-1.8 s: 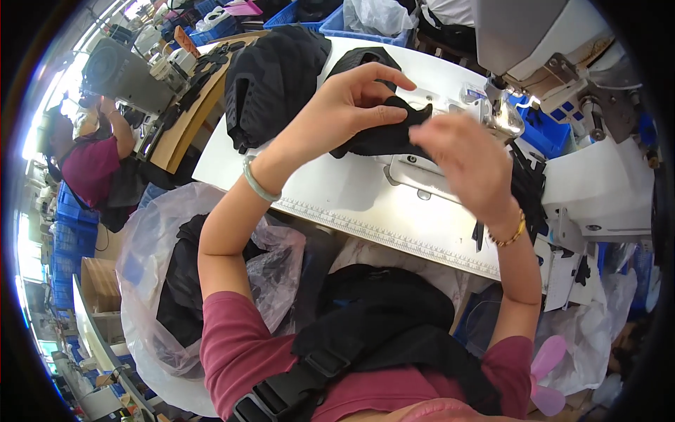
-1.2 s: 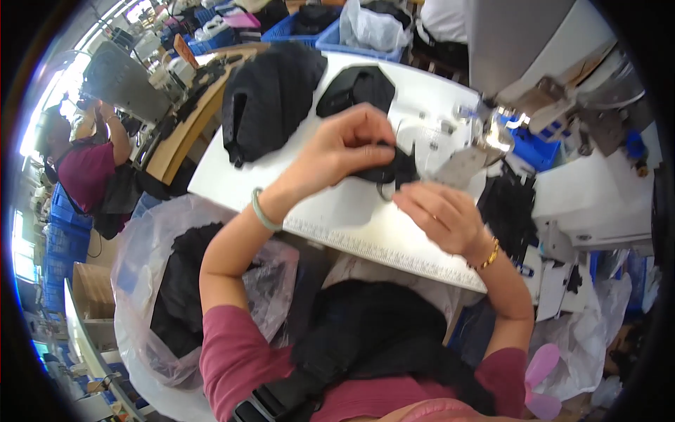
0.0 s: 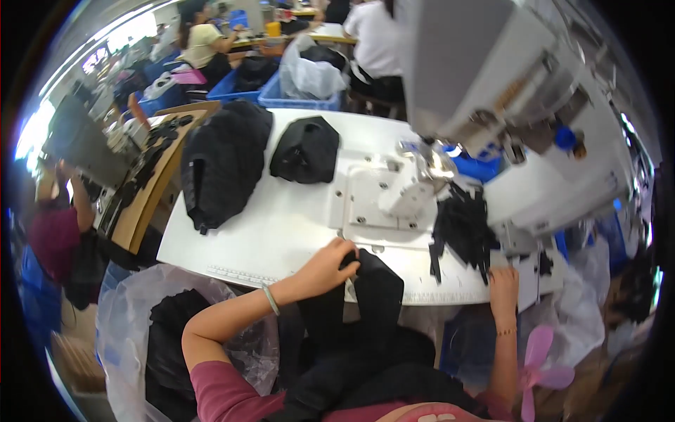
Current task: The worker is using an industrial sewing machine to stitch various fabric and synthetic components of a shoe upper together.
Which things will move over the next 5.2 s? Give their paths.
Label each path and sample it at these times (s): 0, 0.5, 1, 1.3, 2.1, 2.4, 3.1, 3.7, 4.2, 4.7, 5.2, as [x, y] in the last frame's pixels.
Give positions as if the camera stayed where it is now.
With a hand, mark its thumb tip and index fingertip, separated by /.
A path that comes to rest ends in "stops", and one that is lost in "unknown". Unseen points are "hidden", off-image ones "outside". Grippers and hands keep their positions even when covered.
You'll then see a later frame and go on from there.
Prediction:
black shoe upper: [364, 295] [371, 290] [353, 303] [353, 304] [346, 298] stops
blue thread snips: [481, 264] [461, 267] [383, 282] [382, 280] [374, 259] [373, 259] [372, 260] [370, 259] [368, 259] stops
left hand: [357, 265]/[354, 256] [365, 267]/[363, 259] [357, 263]/[356, 260] [357, 265]/[362, 263] [348, 255]/[349, 252] [348, 257]/[350, 253] [344, 258]/[347, 255] [340, 260]/[345, 258] [339, 258]/[345, 256] [333, 259]/[337, 258] [328, 254]/[330, 253]
right hand: [495, 276]/[494, 272] [460, 275]/[457, 270] [391, 279]/[369, 265] [389, 279]/[376, 264] [381, 265]/[372, 251] [376, 264]/[370, 250] [376, 266]/[372, 254] [374, 267]/[371, 254] [371, 265]/[370, 254] [370, 267]/[370, 256] [367, 271]/[369, 260]

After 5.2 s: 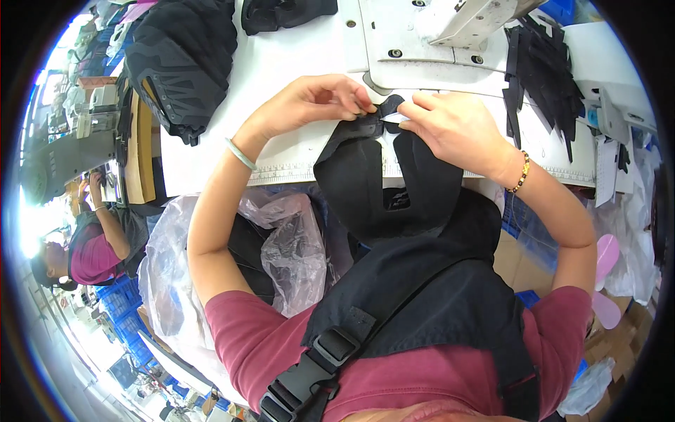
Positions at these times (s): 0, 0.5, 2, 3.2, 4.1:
black shoe upper: [388, 179] [389, 173] [451, 2] [453, 7] [468, 9]
blue thread snips: [405, 119] [424, 126] [579, 149] stops
black webbing strip: [373, 110] [363, 98] hidden outside outside
left hand: [349, 116]/[351, 115] [357, 102]/[362, 101] outside outside outside
right hand: [411, 131]/[410, 115] [429, 121]/[421, 103] outside/[482, 9] [494, 13]/[511, 20] [503, 8]/outside

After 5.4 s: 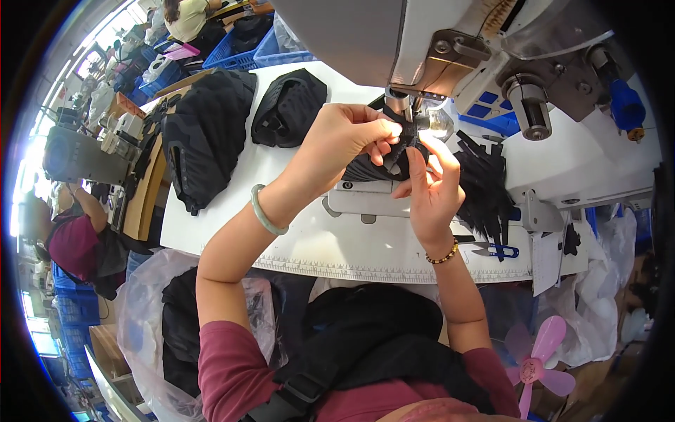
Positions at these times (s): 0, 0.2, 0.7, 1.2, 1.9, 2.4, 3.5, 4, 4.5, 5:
black shoe upper: [378, 158] [380, 157] [384, 154] [384, 157] [371, 158] [376, 161] [271, 194] [270, 209] [261, 210] [236, 227]
black webbing strip: [406, 135] [406, 134] [406, 133] [408, 132] [402, 122] [401, 120] [299, 160] [318, 209] hidden hidden
left hand: [393, 124]/[394, 132] [393, 125]/[394, 133] [394, 129]/[384, 136] [396, 126]/[383, 131] [393, 112]/[394, 115] [388, 103]/[391, 112] [287, 182]/[292, 129] [296, 183]/[293, 151] [249, 174]/[220, 159] [244, 206]/[251, 194]
right hand: [408, 161]/[420, 142] [406, 162]/[416, 140] [406, 161]/[415, 139] [406, 160]/[416, 137] [405, 150]/[415, 132] [410, 149]/[431, 147] [317, 183]/[310, 157] [340, 221]/[325, 215] [325, 209]/[332, 191] [277, 289]/[266, 281]

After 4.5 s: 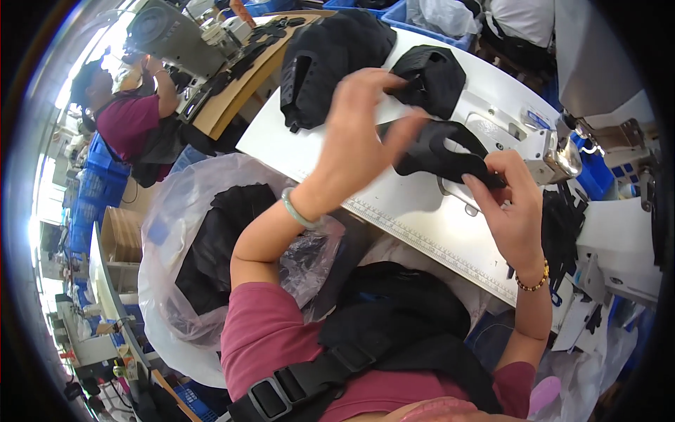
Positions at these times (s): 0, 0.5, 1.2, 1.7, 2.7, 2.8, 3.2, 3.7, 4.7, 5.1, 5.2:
black shoe upper: [443, 151] [364, 151] [317, 65] [405, 57] stops
black shoe upper: [430, 80] [430, 80] [430, 80] [425, 78] [414, 71] [401, 84] [411, 88] [356, 99] [512, 168] stops
left hand: [415, 113]/[395, 84] [368, 143]/[377, 135] [281, 60]/[285, 63] [436, 84]/[426, 70] [423, 100]/[416, 96] [415, 105]/[411, 100] [404, 115]/[402, 110] [343, 109]/[327, 87] [539, 114]/[531, 128] [537, 122]/[529, 135] [536, 122]/[530, 136]
right hand: [467, 181]/[482, 169] [364, 238]/[357, 225] [291, 135]/[296, 122] [301, 178]/[296, 168] [451, 185]/[461, 145] [435, 165]/[441, 120] [402, 162]/[401, 137] [434, 109]/[424, 87] [540, 168]/[534, 169] stops

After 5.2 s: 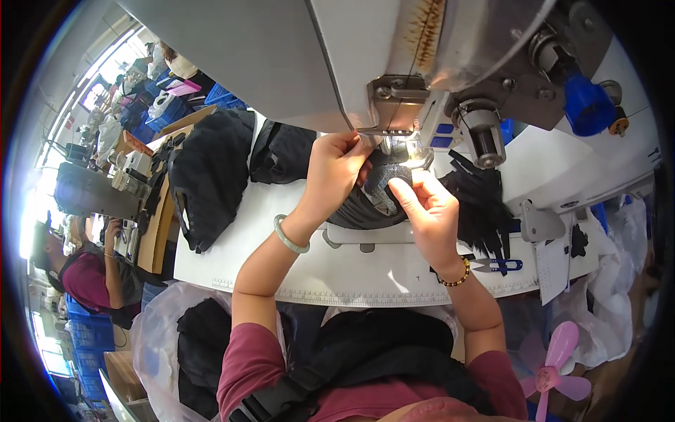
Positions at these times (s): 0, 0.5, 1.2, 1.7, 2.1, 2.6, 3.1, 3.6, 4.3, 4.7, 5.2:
black shoe upper: [371, 197] [369, 198] [379, 193] [358, 191] stops
black webbing strip: hidden hidden hidden hidden hidden [436, 233] [444, 231] [435, 239] [424, 238] [421, 240] [405, 237]
left hand: [371, 137]/[374, 154] [377, 135]/[379, 144] [387, 177]/[359, 141] [408, 263]/[415, 267] [415, 248]/[430, 242] [423, 243]/[435, 233] [431, 228]/[446, 213] [429, 237]/[436, 221] [419, 237]/[426, 227] [408, 242]/[405, 239] [393, 237]/[393, 236]
right hand: [395, 185]/[392, 184] [392, 186]/[393, 183] [474, 155]/[475, 154] [470, 159]/[470, 156] [472, 155]/[473, 153] [466, 155]/[467, 151] [455, 233]/[450, 217] [442, 234]/[444, 227] [430, 235]/[438, 230] [429, 248]/[432, 225] [407, 254]/[413, 232]

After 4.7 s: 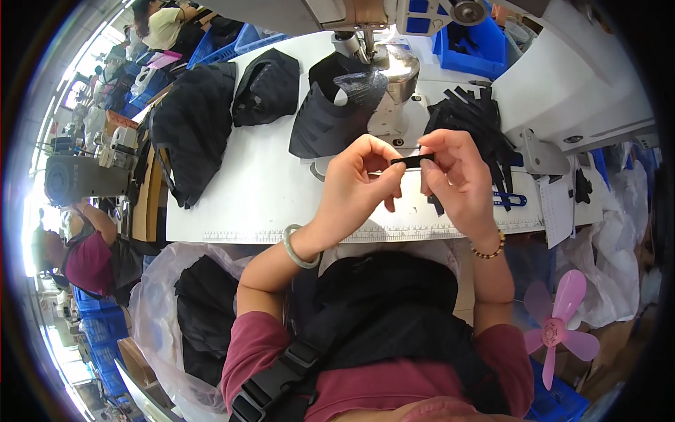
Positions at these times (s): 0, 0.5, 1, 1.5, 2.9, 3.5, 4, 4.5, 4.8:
black shoe upper: [335, 108] [335, 108] [339, 131] [344, 124] [342, 121] [341, 118] [339, 124] [313, 137] [276, 152]
black webbing strip: [412, 160] [393, 154] [362, 77] [366, 80] [367, 77] [365, 71] [361, 71] [315, 104] [287, 127]
left hand: [399, 163]/[395, 160] [379, 153]/[380, 154] [344, 75]/[343, 86] [352, 75]/[353, 89] [359, 76]/[357, 80] [357, 58]/[357, 65] [358, 56]/[355, 62] [310, 124]/[325, 110] [268, 152]/[286, 103]
right hand: [423, 169]/[424, 143] [398, 174]/[402, 148] [383, 95]/[396, 107] [383, 110]/[400, 99] [370, 116]/[376, 87] [378, 97]/[383, 75] [378, 100]/[397, 95] [350, 146]/[351, 82] [327, 155]/[316, 128]

